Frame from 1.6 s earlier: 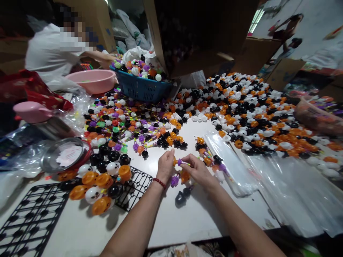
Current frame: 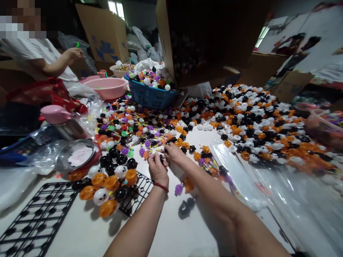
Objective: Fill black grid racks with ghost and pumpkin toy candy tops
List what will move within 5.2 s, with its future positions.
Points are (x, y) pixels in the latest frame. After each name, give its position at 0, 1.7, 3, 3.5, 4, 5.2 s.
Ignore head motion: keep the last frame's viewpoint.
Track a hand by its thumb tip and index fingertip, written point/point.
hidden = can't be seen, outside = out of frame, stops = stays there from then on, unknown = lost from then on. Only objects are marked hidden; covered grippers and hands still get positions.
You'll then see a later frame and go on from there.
black toy top: (162, 158) (176, 161) hidden hidden hidden hidden
black-headed candy stick: (166, 151) (185, 162) hidden hidden hidden hidden
orange pumpkin top: hidden hidden (171, 151) hidden hidden (177, 165)
orange-headed candy stick: hidden hidden hidden hidden (183, 154) (187, 163)
left hand: (157, 153)/(159, 154) (171, 153)/(173, 161) (166, 152)/(169, 156) (159, 153)/(160, 153) unknown
right hand: (165, 152)/(164, 149) (181, 163)/(182, 162) (172, 155)/(169, 148) (160, 144)/(158, 143) (181, 149)/(185, 152) (186, 160)/(190, 162)

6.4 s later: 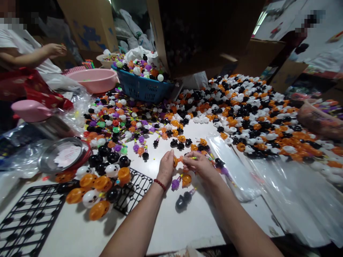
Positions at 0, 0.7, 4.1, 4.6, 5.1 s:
left hand: (173, 150)/(174, 159) (172, 151)/(173, 161) (167, 152)/(170, 158) (164, 152)/(168, 158) (162, 150)/(167, 157)
right hand: (183, 158)/(185, 158) (176, 163)/(180, 163) (174, 160)/(174, 161) (174, 162)/(173, 161) (172, 160)/(170, 162)

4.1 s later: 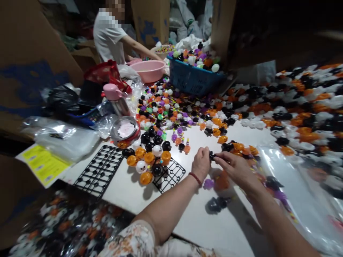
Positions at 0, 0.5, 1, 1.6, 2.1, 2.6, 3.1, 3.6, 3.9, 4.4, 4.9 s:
black-topped candy stick toy: (212, 156) (208, 155) (210, 152) (214, 163) (210, 162) stops
black toy top: hidden hidden hidden hidden (205, 133) (189, 144) (196, 148) (202, 151) (202, 152) (207, 151) (207, 151)
orange-headed candy stick: hidden hidden hidden hidden hidden (178, 140) (205, 151) (208, 155) hidden hidden hidden
left hand: (205, 147)/(206, 155) (201, 147)/(204, 154) (201, 144)/(204, 152) (207, 148)/(208, 154) (200, 143)/(196, 141) (192, 139)/(188, 140) unknown
right hand: (214, 157)/(212, 158) (213, 159)/(210, 158) (211, 156)/(207, 157) (218, 153)/(214, 151) (203, 137)/(200, 131) (190, 146)/(185, 143) (213, 156)/(206, 155) (211, 155)/(208, 156) (207, 155)/(205, 156) (195, 132)/(192, 128) (219, 133)/(219, 134)

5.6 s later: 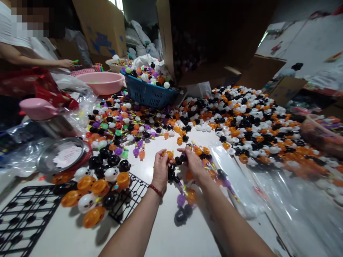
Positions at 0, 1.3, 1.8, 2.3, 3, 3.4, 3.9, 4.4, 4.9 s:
orange pumpkin top: (169, 155) (164, 160) hidden hidden hidden hidden hidden hidden hidden
black-headed candy stick: (182, 157) (174, 159) hidden hidden hidden hidden hidden hidden hidden
white ghost top: hidden hidden hidden hidden hidden hidden (156, 154) (161, 159) (164, 223)
orange-headed candy stick: hidden hidden hidden hidden hidden hidden (196, 138) (166, 241) (183, 221)
left hand: (168, 153)/(166, 150) (159, 155)/(165, 161) (179, 161)/(178, 165) (184, 168)/(186, 170) (161, 159)/(158, 154) (164, 161)/(161, 152) (159, 153)/(157, 148) (158, 151)/(158, 154) (159, 211)/(167, 214)
right hand: (185, 146)/(177, 151) (166, 160)/(167, 160) (206, 122)/(204, 124) unknown

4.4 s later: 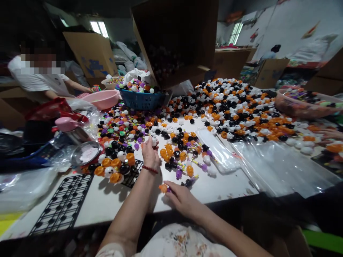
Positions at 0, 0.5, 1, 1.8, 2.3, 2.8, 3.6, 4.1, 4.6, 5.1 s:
white ghost top: (154, 142) (160, 178) (167, 185) hidden hidden hidden hidden hidden hidden hidden
orange-headed candy stick: (163, 188) (173, 175) (175, 187) hidden hidden hidden hidden hidden hidden hidden
orange pumpkin top: hidden hidden hidden (166, 157) (152, 170) (147, 168) (165, 174) (166, 179) (167, 178) (169, 179)
orange-headed candy stick: hidden hidden hidden hidden hidden (152, 149) (170, 175) (173, 178) stops
left hand: (150, 136)/(152, 139) (155, 170)/(163, 175) (165, 174)/(166, 185) (165, 158)/(165, 149) (160, 156)/(155, 155) (147, 158)/(147, 160) (160, 165)/(162, 169) (163, 166)/(164, 174) (165, 167)/(165, 176) (166, 168)/(167, 177)
right hand: (168, 192)/(162, 183) (176, 180)/(173, 170) (178, 189)/(173, 190) (194, 154)/(193, 148) unknown

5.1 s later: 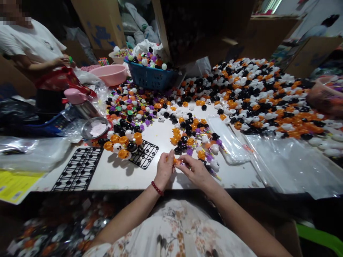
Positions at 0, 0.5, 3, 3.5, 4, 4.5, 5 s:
orange pumpkin top: hidden hidden (172, 132) (158, 137) (162, 136) (163, 135) (167, 136)
purple-headed candy stick: hidden hidden hidden hidden (154, 116) (169, 133) (171, 132)
right hand: (178, 165)/(177, 163) (178, 166)/(180, 164) (171, 130)/(174, 129) (163, 124)/(160, 123) (156, 119)/(156, 119) (176, 134)/(172, 134) (176, 135)/(173, 134)

